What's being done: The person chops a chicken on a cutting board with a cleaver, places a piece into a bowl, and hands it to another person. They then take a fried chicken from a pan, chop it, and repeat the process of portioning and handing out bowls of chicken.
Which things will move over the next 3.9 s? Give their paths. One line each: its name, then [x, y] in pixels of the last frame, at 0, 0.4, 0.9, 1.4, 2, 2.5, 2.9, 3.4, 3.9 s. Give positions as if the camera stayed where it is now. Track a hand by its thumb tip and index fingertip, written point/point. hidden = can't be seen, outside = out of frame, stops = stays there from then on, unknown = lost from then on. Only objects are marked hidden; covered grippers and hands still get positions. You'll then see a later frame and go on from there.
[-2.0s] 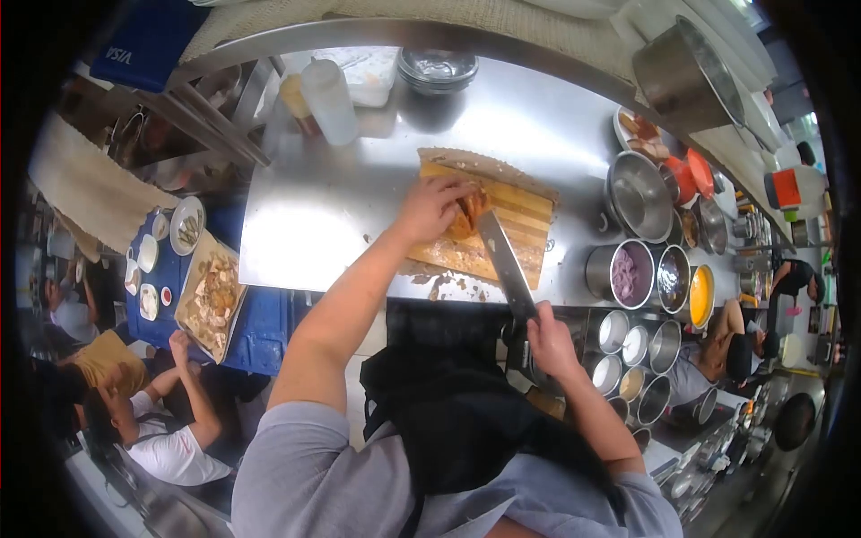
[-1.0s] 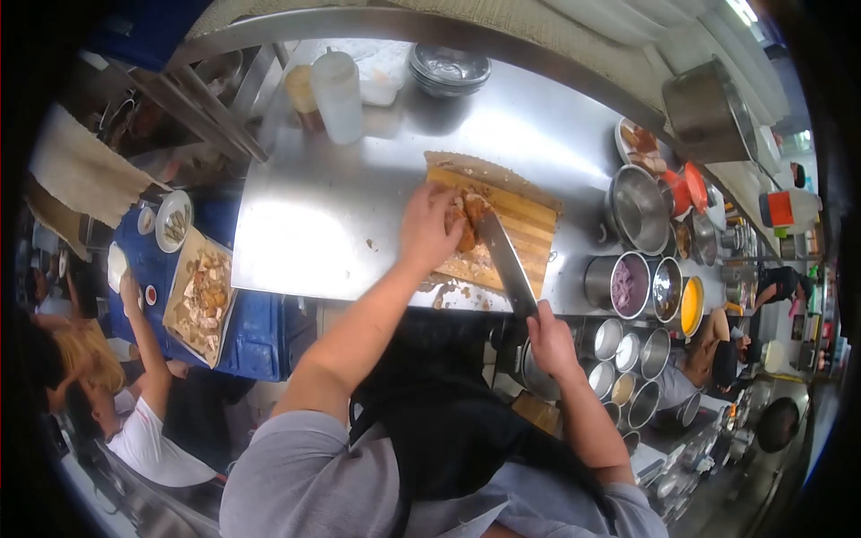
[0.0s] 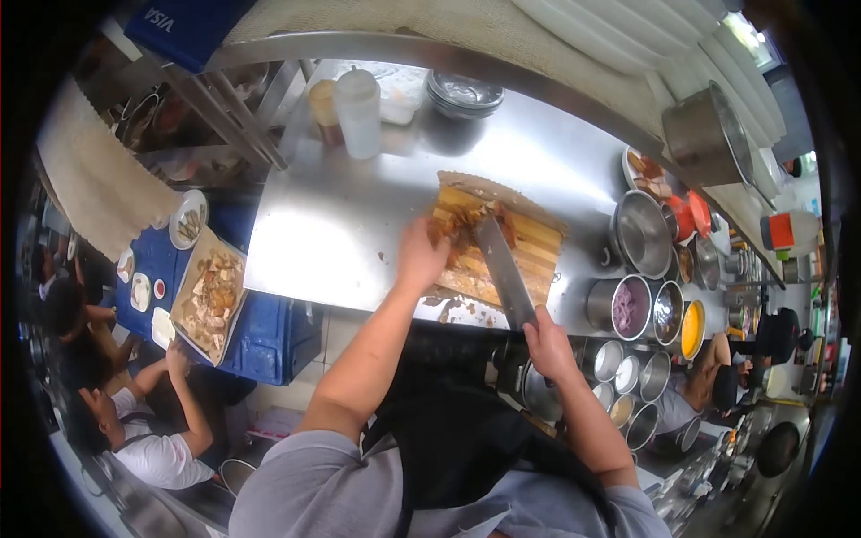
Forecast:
steel cleaver: [506, 274] [488, 273] [492, 274] [488, 263] [515, 277] [520, 267] [491, 281] [481, 279] [520, 308]
meaty fried chicken portion: [444, 231] [446, 236] [444, 235] [439, 236] [453, 243] [466, 249] [452, 256] [446, 258] [465, 247]
left hand: [442, 243]/[433, 221] [454, 244]/[438, 228] [449, 244]/[435, 231] [442, 246]/[431, 234] [458, 259]/[441, 233] [462, 272]/[457, 238] [449, 271]/[441, 255] [447, 263]/[440, 252] [470, 256]/[462, 232]
right hand: [526, 324]/[535, 317] [514, 316]/[522, 306] [512, 321]/[522, 313] [512, 314]/[518, 297] [533, 316]/[538, 301] [533, 319]/[541, 301] [521, 333]/[525, 312] [512, 323]/[516, 310] [527, 347]/[529, 331]

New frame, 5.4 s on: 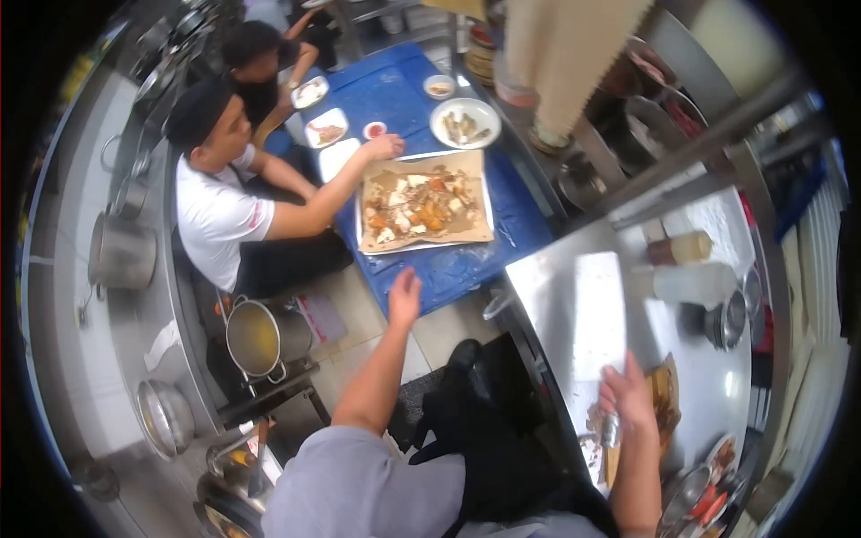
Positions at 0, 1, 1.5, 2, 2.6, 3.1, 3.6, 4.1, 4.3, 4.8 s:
steel cleaver: [599, 323] [627, 497] [645, 485] [648, 453] [617, 499] [612, 462] [619, 434] [484, 256] [543, 289] [653, 478]
dark bony fried chicken portion: hidden [657, 419] [643, 410] [639, 414] [640, 415] [645, 413] [643, 375] [430, 202] stops
left hand: [418, 280]/[414, 269] [649, 428]/[664, 413] [636, 415]/[651, 405] [637, 416]/[650, 400] [636, 424]/[659, 414] [639, 438]/[656, 413] [644, 404]/[651, 372] [397, 200]/[414, 194] [375, 231]/[384, 234] [577, 334]/[581, 325]
right hand: [604, 373]/[609, 344] [605, 519]/[614, 507] [626, 514]/[634, 508] [628, 493]/[636, 485] [598, 523]/[604, 513] [589, 480]/[594, 474] [598, 455]/[607, 444] [504, 312]/[510, 295] [544, 348]/[548, 331] [625, 504]/[635, 492]

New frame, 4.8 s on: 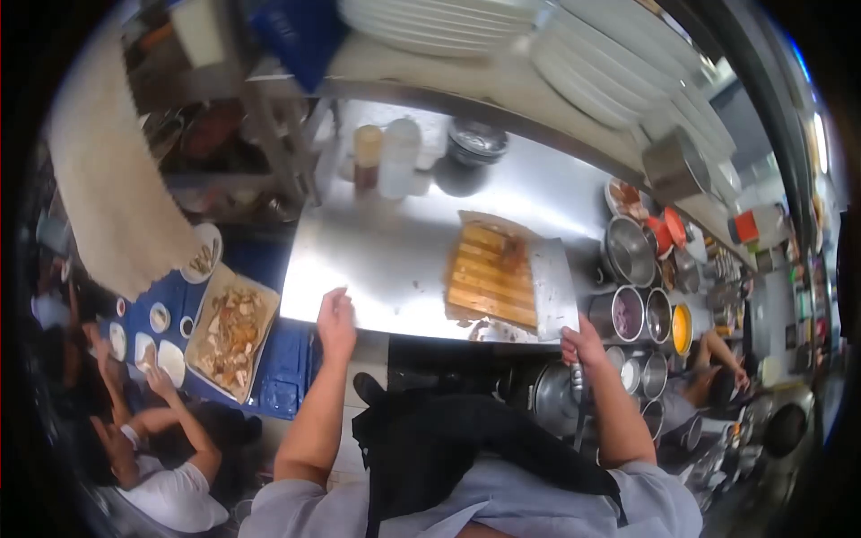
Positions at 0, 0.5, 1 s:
steel cleaver: [554, 291] [554, 295] [568, 277]
golden-skinned fried chicken portion: [513, 256] [509, 258] [511, 279]
left hand: [347, 298]/[347, 289] [522, 241]/[511, 235] [512, 291]/[506, 275]
right hand: [560, 331]/[559, 314] [565, 321]/[557, 307] [582, 315]/[583, 304]

